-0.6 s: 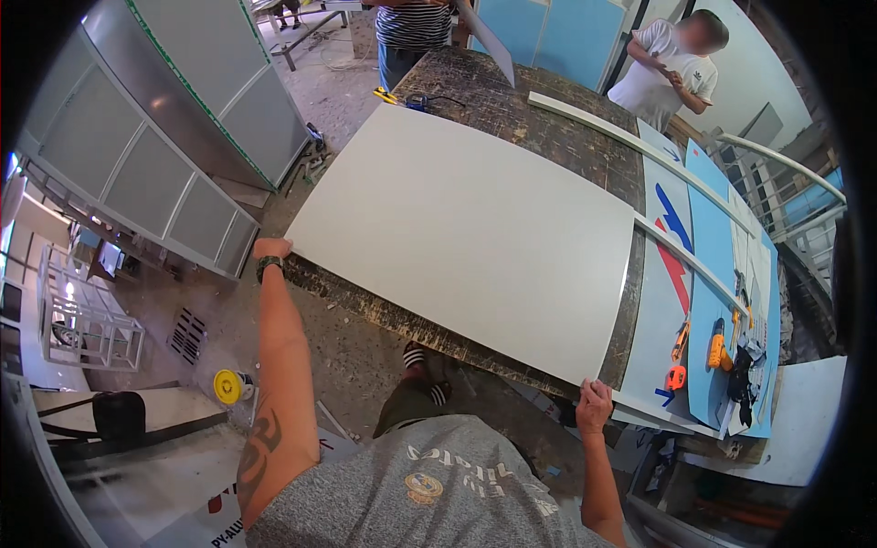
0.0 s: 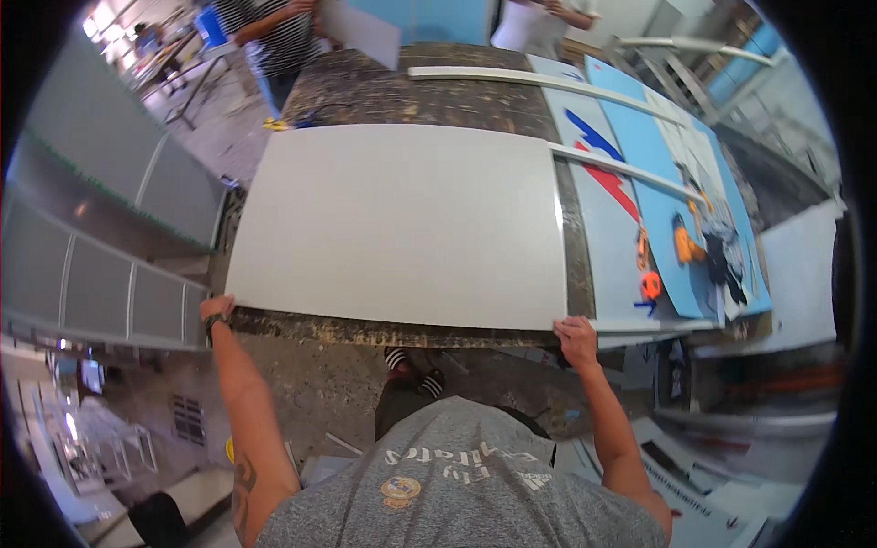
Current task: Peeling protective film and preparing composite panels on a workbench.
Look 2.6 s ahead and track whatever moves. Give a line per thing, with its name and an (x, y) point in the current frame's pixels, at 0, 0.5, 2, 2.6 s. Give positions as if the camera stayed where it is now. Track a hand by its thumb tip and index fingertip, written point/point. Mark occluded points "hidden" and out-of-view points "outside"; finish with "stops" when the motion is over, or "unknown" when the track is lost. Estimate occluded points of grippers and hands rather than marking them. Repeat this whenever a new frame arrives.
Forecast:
left hand: (228, 301)/(225, 314) (232, 290)/(227, 301) (237, 291)/(235, 300) (234, 289)/(233, 296)

